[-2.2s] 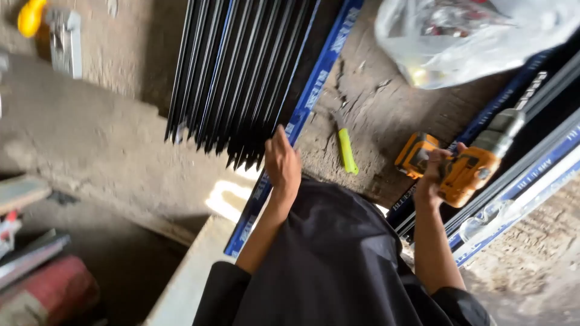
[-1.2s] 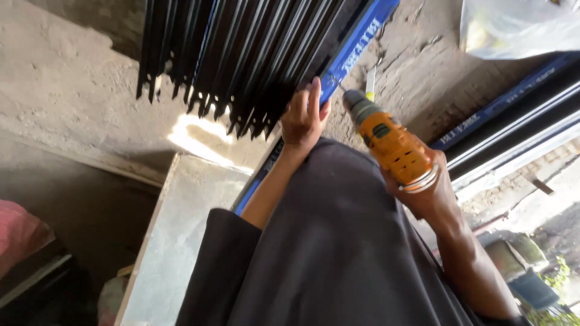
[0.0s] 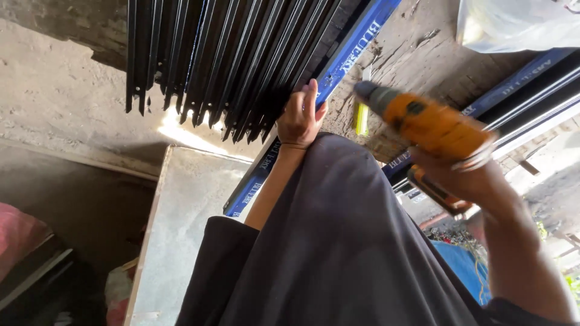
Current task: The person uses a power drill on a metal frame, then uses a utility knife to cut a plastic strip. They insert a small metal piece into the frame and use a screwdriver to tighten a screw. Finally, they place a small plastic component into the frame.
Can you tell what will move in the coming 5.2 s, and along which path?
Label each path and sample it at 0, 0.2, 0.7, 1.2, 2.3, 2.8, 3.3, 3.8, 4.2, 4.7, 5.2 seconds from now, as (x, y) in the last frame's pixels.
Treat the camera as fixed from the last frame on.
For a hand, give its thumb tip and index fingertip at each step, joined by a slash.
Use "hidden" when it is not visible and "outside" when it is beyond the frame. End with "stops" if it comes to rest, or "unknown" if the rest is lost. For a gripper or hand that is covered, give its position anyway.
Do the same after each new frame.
orange cordless drill: (430, 129) (500, 80) (517, 55) (465, 66) outside (484, 168) (454, 140) stops
black metal frame bar with blue tape: (324, 86) (327, 84) (329, 82) (327, 85) (333, 86) (351, 115) (357, 138) (350, 139) (353, 157) (353, 157) (360, 139)
left hand: (327, 101)/(313, 83) (325, 99)/(313, 83) (327, 99)/(313, 84) (326, 101)/(313, 85) (326, 100)/(313, 82) (331, 102)/(316, 86) (307, 108)/(308, 97) (308, 124)/(293, 105) (299, 120)/(295, 108) (275, 108)/(284, 101) (311, 126)/(308, 103)
right hand: (418, 151)/(421, 141) (447, 111)/(447, 104) (463, 90)/(460, 78) (431, 96)/(439, 89) (496, 97)/(512, 90) (437, 136)/(459, 126) (412, 129)/(427, 126) (368, 143)/(380, 126) (380, 150)/(385, 139) (392, 150)/(399, 140) (367, 141)/(383, 122)

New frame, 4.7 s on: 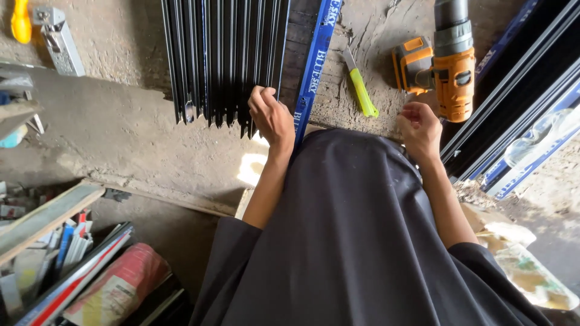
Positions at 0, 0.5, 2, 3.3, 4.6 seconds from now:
black metal frame bar with blue tape: (308, 92) (317, 90) (314, 75) (337, 46) (324, 19)
yellow-green utility knife: (360, 88) (359, 88) (383, 104) (374, 83) (355, 43)
left hand: (275, 105)/(273, 92) (311, 116)/(294, 90) (325, 99)/(307, 70) (327, 29)/(326, 32) (337, 30)/(328, 21)
right hand: (400, 119)/(404, 107) (365, 114)/(371, 89) (377, 110)/(383, 109) (373, 81)/(376, 76) (352, 30)/(345, 26)

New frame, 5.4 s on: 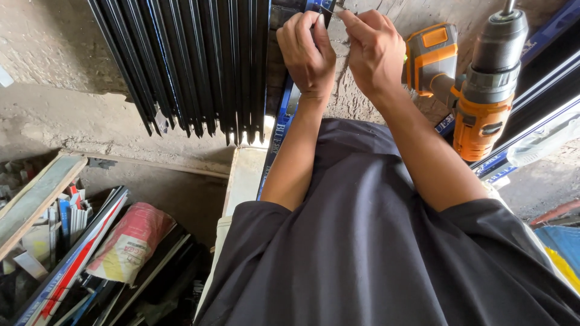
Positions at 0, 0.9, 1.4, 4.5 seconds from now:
black metal frame bar with blue tape: (299, 68) (290, 73) (287, 76) (306, 212)
yellow-green utility knife: (352, 23) (345, 12) (346, 26) hidden
left hand: (318, 21)/(317, 18) (317, 20)/(313, 17) (312, 22)/(311, 19) (237, 222)/(231, 225)
right hand: (357, 27)/(338, 16) (344, 10)/(339, 7) (347, 29)/(337, 17) unknown

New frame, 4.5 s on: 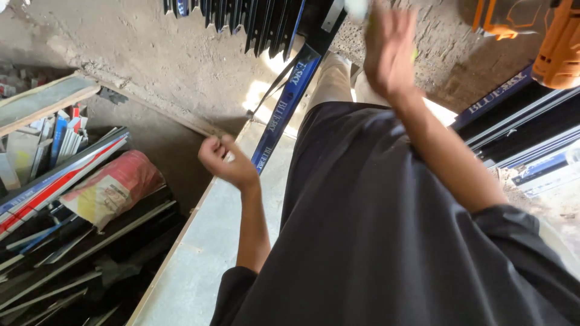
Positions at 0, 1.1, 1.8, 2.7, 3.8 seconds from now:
yellow-green utility knife: hidden (349, 57) (337, 70) (388, 87) (427, 129)
thin strip of plastic film: (270, 91) (299, 63) (299, 60) (357, 88) (386, 104)
left hand: (227, 136)/(219, 134) (304, 74)/(301, 74) (300, 70)/(297, 68) (363, 105)/(369, 103) (392, 114)/(395, 107)

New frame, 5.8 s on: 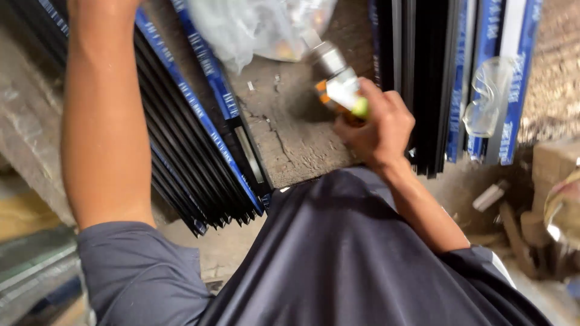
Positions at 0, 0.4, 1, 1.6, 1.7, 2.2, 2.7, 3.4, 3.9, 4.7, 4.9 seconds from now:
yellow-green utility knife: (355, 103) (405, 31) (342, 145) (347, 134) stops
small clear plastic packet: hidden hidden (273, 177) (280, 203) (282, 202) (299, 196) (299, 192) (309, 185) (316, 205) (302, 233) (332, 202)
black and silver metal latch: hidden hidden (274, 195) (275, 225) (277, 224) (297, 223) (297, 223) hidden hidden hidden (328, 210)
right hand: (342, 118)/(356, 83) (368, 60)/(403, 32) (343, 161)/(340, 141) (288, 216)/(280, 201) (291, 217)/(288, 204) (312, 207)/(314, 206) (305, 212)/(313, 215) (303, 198)/(300, 196) (292, 216)/(294, 214) (285, 216)/(285, 221) (337, 186)/(334, 189)

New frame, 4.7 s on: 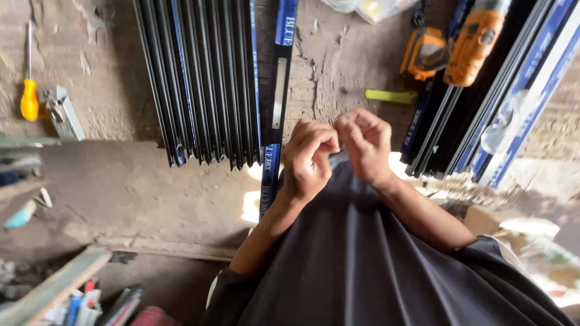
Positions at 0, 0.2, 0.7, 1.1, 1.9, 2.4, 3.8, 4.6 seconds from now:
black metal frame bar with blue tape: (279, 91) (279, 91) (279, 91) (279, 91) (279, 91) (279, 91) (279, 117) (271, 108)
small clear plastic packet: (339, 154) (399, 128) (458, 125) (411, 119) (399, 81) (364, 93) stops
black and silver metal latch: hidden (388, 129) (442, 126) (373, 99) (269, 101) (289, 137) (325, 115) (206, 113)
left hand: (330, 132)/(338, 150) (379, 146)/(372, 157) (341, 133)/(346, 113) (360, 88)/(368, 83) (239, 93)/(231, 81) (277, 137)/(272, 127) (284, 146)/(264, 126) (226, 134)/(218, 134)
right hand: (342, 119)/(337, 127) (413, 102)/(406, 107) (482, 98)/(476, 101) (435, 93)/(424, 97) (422, 61)/(411, 69) (307, 149)/(305, 144) (321, 123)/(322, 109) (332, 144)/(327, 131)

